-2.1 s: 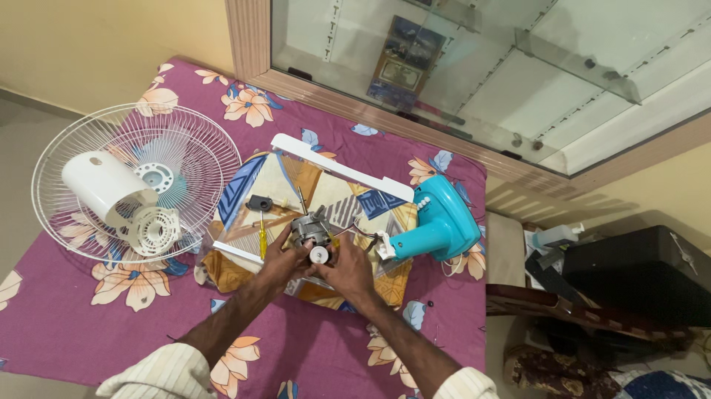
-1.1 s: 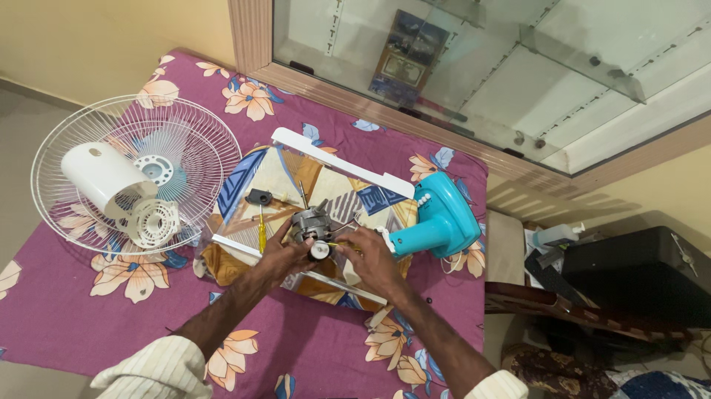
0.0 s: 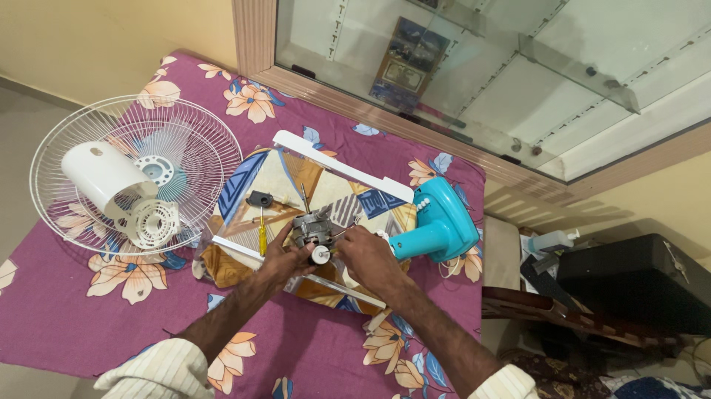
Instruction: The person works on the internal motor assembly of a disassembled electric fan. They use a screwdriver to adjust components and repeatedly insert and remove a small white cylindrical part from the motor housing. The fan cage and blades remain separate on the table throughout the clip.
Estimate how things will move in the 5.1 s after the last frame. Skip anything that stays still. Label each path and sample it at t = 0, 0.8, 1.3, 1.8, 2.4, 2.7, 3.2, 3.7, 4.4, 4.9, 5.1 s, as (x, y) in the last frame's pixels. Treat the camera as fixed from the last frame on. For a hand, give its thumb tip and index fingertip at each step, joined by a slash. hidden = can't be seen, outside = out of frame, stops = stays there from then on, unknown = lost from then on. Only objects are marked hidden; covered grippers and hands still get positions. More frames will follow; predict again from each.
right hand: (337, 256)/(339, 249) (333, 254)/(341, 255) (345, 256)/(338, 247) (346, 267)/(335, 267) (336, 265)/(340, 252) (347, 266)/(345, 260) (331, 261)/(347, 252) (335, 263)/(336, 259) (334, 257)/(334, 253) (334, 254)/(331, 244) (325, 259)/(342, 255)

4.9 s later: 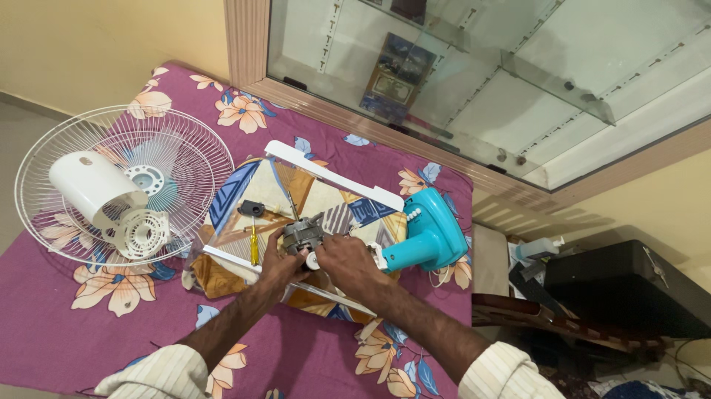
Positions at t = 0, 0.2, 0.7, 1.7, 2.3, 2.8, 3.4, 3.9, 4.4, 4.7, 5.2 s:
right hand: (330, 259)/(326, 249) (320, 264)/(337, 261) (315, 270)/(332, 248) (347, 251)/(349, 246) (341, 255)/(340, 246) (332, 257)/(326, 245) (341, 253)/(335, 241) (322, 261)/(322, 255) (319, 245)/(333, 244) (339, 254)/(334, 246) (330, 261)/(329, 260)

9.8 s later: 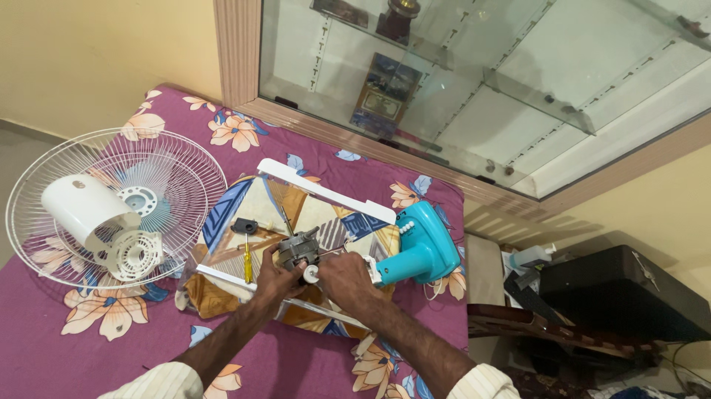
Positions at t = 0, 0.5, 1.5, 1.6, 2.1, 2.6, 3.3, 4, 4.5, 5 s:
yellow-handled screwdriver: hidden hidden (344, 275) (336, 271) hidden hidden (333, 265) (357, 256) (383, 263) (390, 271)
left hand: (304, 265)/(280, 248) (303, 264)/(281, 250) (303, 265)/(280, 250) (303, 265)/(280, 251) (298, 264)/(278, 253) (300, 264)/(278, 254) (302, 267)/(277, 252) (302, 264)/(283, 249) (302, 268)/(281, 252) (299, 271)/(275, 263)
right hand: (324, 275)/(329, 275) (336, 276)/(330, 266) (326, 288)/(341, 272) (316, 290)/(325, 259) (311, 288)/(322, 263) (311, 278)/(323, 267) (334, 260)/(334, 263) (340, 268)/(360, 247) (376, 267)/(386, 261) (397, 284)/(395, 250)

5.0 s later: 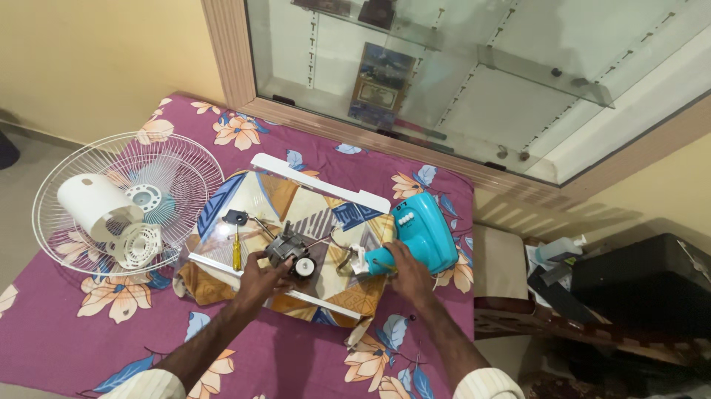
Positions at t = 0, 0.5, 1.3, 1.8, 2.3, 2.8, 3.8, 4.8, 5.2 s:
grey metal fan motor with white gear: (289, 248) (288, 249) (294, 250) (296, 251) (294, 250) (294, 250) (295, 249) (311, 244) (313, 245)
turquoise fan base with neck: (421, 238) (430, 257) (418, 258) (416, 261) (415, 261) (414, 267) (413, 271) (434, 282) (444, 261)
left hand: (287, 262)/(268, 255) (290, 280)/(264, 255) (288, 285)/(281, 224) (280, 259)/(281, 234) (277, 242)/(284, 252) (281, 245)/(284, 254) (298, 237)/(290, 256) (325, 253)/(287, 234) (332, 254)/(295, 237)
right hand: (392, 277)/(388, 242) (385, 282)/(382, 250) (376, 279)/(374, 242) (372, 284)/(373, 245) (348, 282)/(359, 236) (335, 287)/(346, 250) (334, 283)/(348, 248) (357, 276)/(373, 252) (370, 277)/(375, 246)

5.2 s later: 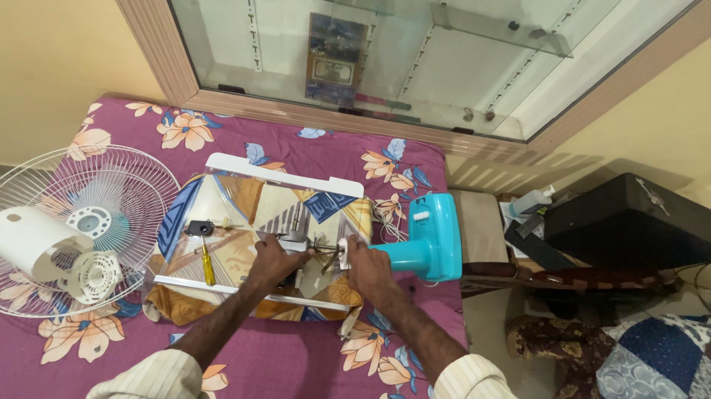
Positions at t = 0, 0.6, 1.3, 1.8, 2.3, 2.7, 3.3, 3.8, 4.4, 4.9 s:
grey metal fan motor with white gear: (292, 247) (297, 250) (297, 252) (293, 252) (297, 251) (298, 251) (271, 252) stops
turquoise fan base with neck: (428, 244) (424, 253) (425, 261) (427, 263) (425, 261) (433, 265) (418, 253) (401, 264) stops
left hand: (313, 253)/(272, 241) (314, 259)/(280, 249) (308, 268)/(281, 256) (302, 266)/(288, 265) (307, 267)/(288, 260) (308, 270)/(292, 259) (278, 268)/(268, 261) (280, 269)/(265, 262) (271, 266)/(267, 265) (265, 264)/(269, 280)
right hand: (356, 270)/(356, 238) (348, 277)/(350, 244) (348, 278)/(353, 243) (347, 280)/(354, 245) (347, 278)/(356, 243) (343, 281)/(358, 244) (323, 277)/(332, 256) (308, 277)/(320, 262) (303, 259)/(315, 244) (292, 285)/(300, 277)

